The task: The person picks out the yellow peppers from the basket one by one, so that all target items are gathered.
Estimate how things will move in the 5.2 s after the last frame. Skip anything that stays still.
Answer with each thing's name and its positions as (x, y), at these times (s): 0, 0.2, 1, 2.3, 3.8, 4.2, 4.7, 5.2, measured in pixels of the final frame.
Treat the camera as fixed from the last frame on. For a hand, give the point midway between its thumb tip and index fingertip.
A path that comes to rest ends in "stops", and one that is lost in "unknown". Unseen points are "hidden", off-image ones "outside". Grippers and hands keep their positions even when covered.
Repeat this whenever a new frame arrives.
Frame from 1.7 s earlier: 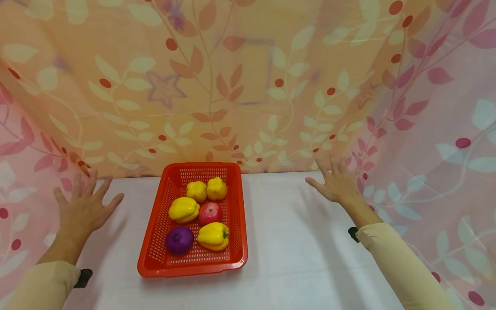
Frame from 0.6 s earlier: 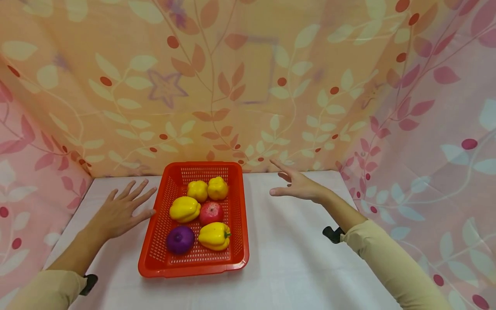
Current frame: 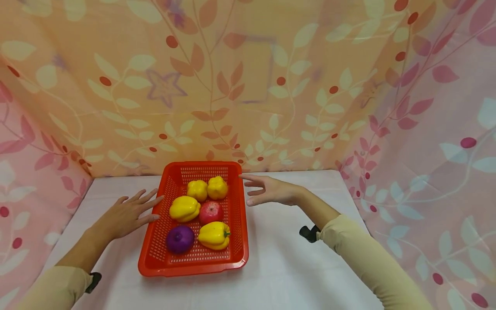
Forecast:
yellow bell pepper: (214, 235) (214, 235) (214, 235) (212, 244) (207, 247) (215, 230) (227, 201) (268, 178)
right hand: (241, 189) (232, 193) (205, 215) (189, 234) (198, 241) (207, 225) (224, 194) (267, 172)

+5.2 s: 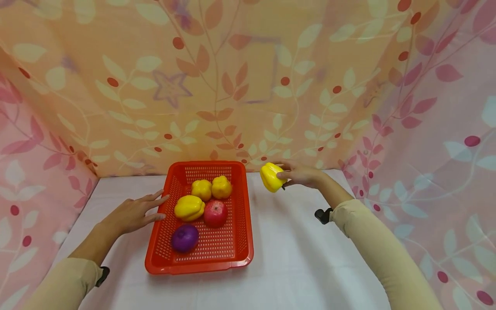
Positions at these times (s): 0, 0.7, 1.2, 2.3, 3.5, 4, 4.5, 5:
yellow bell pepper: (272, 177) (298, 168) (304, 172) (307, 188) stops
right hand: (271, 171) (299, 162) (305, 166) (311, 180) (315, 178) (303, 166) (261, 162) (234, 168)

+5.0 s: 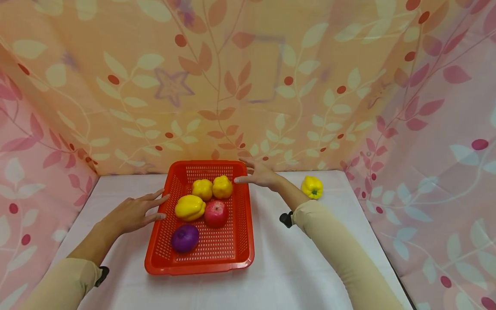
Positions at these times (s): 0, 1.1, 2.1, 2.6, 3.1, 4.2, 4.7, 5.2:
yellow bell pepper: (222, 187) (222, 187) (222, 187) (221, 187) (221, 184) (239, 179) (267, 173) (282, 180)
right hand: (235, 168) (222, 173) (220, 178) (219, 179) (219, 175) (241, 170) (270, 167) (284, 173)

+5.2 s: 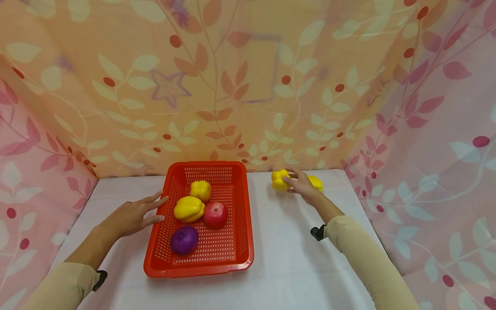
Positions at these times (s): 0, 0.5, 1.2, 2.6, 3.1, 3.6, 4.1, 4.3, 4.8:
yellow bell pepper: (281, 180) (283, 184) (286, 186) (273, 188) (277, 186) stops
right hand: (283, 173) (285, 178) (288, 183) (274, 184) (279, 181) (273, 162) (237, 162) (223, 170) (197, 188)

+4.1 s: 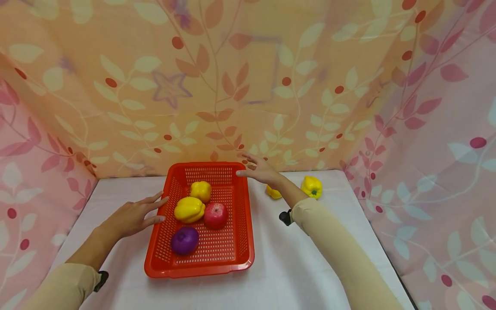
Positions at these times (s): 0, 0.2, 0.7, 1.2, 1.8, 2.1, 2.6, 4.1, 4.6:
yellow bell pepper: (189, 210) (189, 210) (189, 210) (189, 210) (189, 210) (187, 210) (187, 210) (256, 186) (283, 184)
right hand: (238, 163) (224, 171) (198, 189) (187, 198) (181, 204) (180, 206) (179, 209) (250, 184) (278, 181)

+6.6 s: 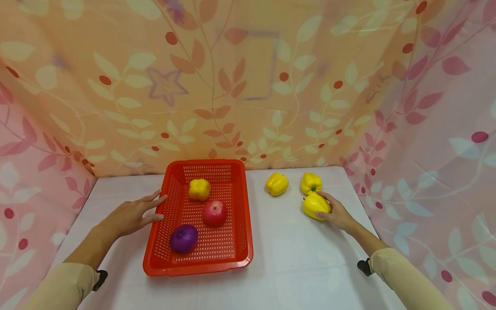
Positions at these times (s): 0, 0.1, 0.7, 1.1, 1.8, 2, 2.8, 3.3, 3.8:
right hand: (315, 203) (316, 204) (319, 206) (318, 205) (287, 180) (271, 175) (226, 168) (209, 173) (200, 182)

